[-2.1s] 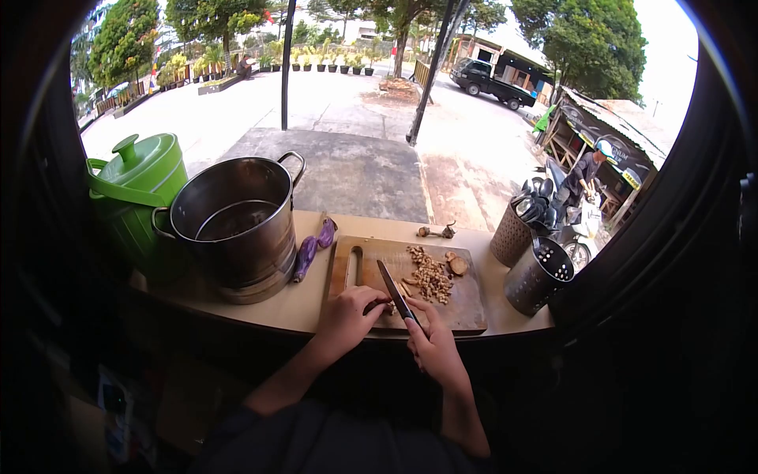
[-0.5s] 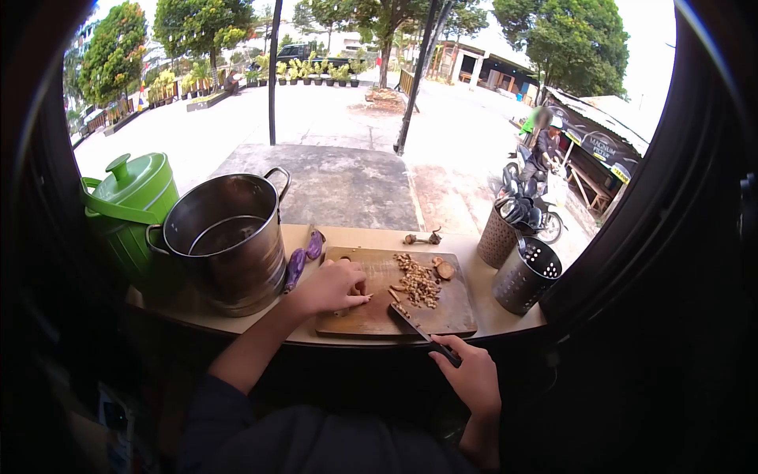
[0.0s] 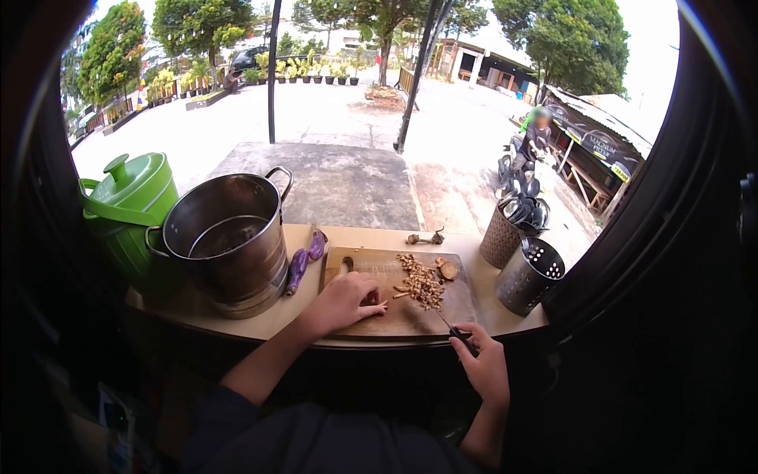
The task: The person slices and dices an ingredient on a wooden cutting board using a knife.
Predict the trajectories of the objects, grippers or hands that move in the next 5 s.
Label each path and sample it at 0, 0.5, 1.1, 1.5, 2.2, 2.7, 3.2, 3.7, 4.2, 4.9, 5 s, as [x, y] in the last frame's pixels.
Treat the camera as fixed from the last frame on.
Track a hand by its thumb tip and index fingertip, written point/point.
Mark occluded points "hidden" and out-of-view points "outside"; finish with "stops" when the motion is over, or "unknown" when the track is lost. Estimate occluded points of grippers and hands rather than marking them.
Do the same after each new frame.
black-handled kitchen knife: [449, 326] [411, 332] [408, 326] [392, 330] [397, 325] [387, 336] [391, 318] [382, 326] [388, 323] [383, 321] [382, 322]
bunch of ginger strips: [380, 305] [375, 303] [376, 305] [370, 305] [370, 305] [368, 306] stops
left hand: [382, 311]/[373, 300] [379, 308]/[376, 300] [378, 309]/[374, 300] [372, 308]/[370, 301] [372, 308]/[370, 301] [369, 309]/[367, 303] [373, 309]/[370, 301] [364, 309]/[363, 303] stops
right hand: [453, 340]/[457, 327] [417, 347]/[424, 333] [408, 347]/[413, 328] [396, 350]/[397, 328] [399, 340]/[400, 322] [389, 350]/[392, 332] [394, 336]/[396, 315] [383, 343]/[386, 325] [391, 341]/[394, 320] [386, 340]/[387, 321] [385, 341]/[387, 321]

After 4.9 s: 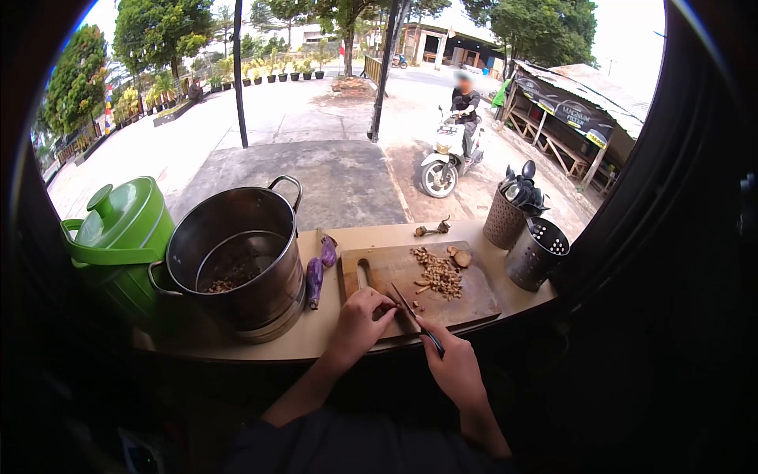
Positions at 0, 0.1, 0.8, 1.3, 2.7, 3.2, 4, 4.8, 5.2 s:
black-handled kitchen knife: [417, 319] [416, 320] [416, 322] [409, 324] [426, 338] [446, 331] [463, 317] [451, 321] [450, 312]
bunch of ginger strips: [391, 308] [391, 308] [390, 309] [388, 310] [411, 307] [425, 300] hidden hidden hidden
left hand: [392, 311]/[388, 305] [392, 313]/[388, 306] [391, 312]/[387, 305] [390, 313]/[384, 305] [393, 315]/[419, 290] [394, 297]/[406, 286] [413, 301]/[406, 292] [416, 299]/[413, 295] [416, 299]/[413, 295]
right hand: [423, 337]/[420, 318] [423, 338]/[420, 318] [423, 341]/[421, 322] [415, 343]/[413, 325] [432, 358]/[437, 339] [449, 350]/[456, 333] [470, 334]/[474, 318] [458, 334]/[456, 319] [458, 325]/[455, 310]

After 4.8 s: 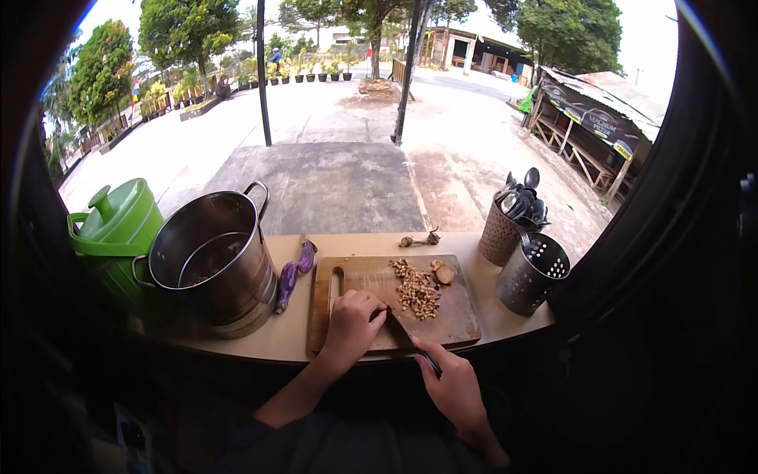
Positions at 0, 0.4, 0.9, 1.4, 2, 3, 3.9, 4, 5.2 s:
black-handled kitchen knife: [413, 344] [413, 334] [411, 343] [413, 334] [403, 331] [413, 331] [405, 337] [404, 336] [399, 340]
right hand: [419, 359]/[419, 342] [419, 349]/[419, 332] [415, 357]/[416, 340] [421, 351]/[422, 335] [408, 347]/[409, 332] [417, 348]/[417, 331] [411, 355]/[412, 337] [409, 354]/[409, 337] [404, 352]/[403, 333]

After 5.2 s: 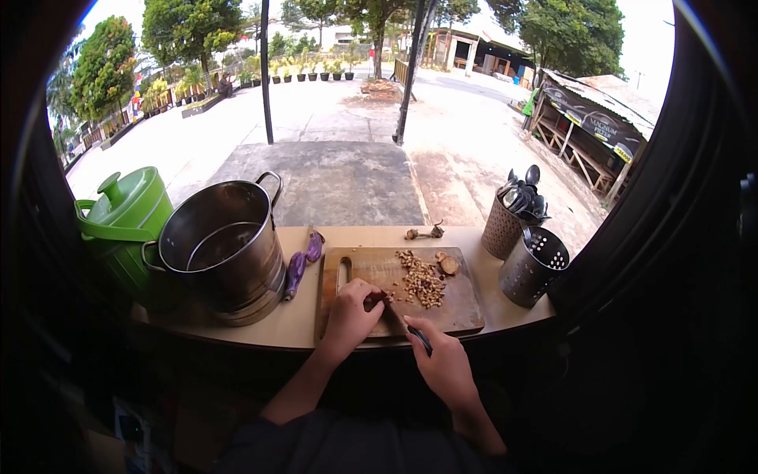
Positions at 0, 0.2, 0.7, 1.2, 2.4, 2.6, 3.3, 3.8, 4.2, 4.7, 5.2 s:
black-handled kitchen knife: [406, 326] [407, 325] [403, 310] [404, 314] [422, 311] [422, 314] [458, 341] [474, 353] [409, 331] [447, 276] [457, 269]
left hand: [381, 302]/[379, 295] [380, 302]/[377, 295] [381, 302]/[379, 297] [380, 302]/[378, 296] [387, 300]/[389, 290] [402, 316]/[421, 299] [423, 269]/[415, 241] [431, 277]/[434, 252] [407, 237]/[423, 249] [410, 256]/[420, 242] [415, 268]/[420, 260]
right hand: [411, 338]/[411, 319] [409, 339]/[410, 321] [407, 326]/[408, 312] [408, 330]/[409, 312] [428, 332]/[437, 315] [426, 333]/[442, 321] [465, 362]/[475, 350] [475, 368]/[485, 358] [421, 345]/[426, 331] [458, 291]/[460, 284] [464, 285]/[467, 279]

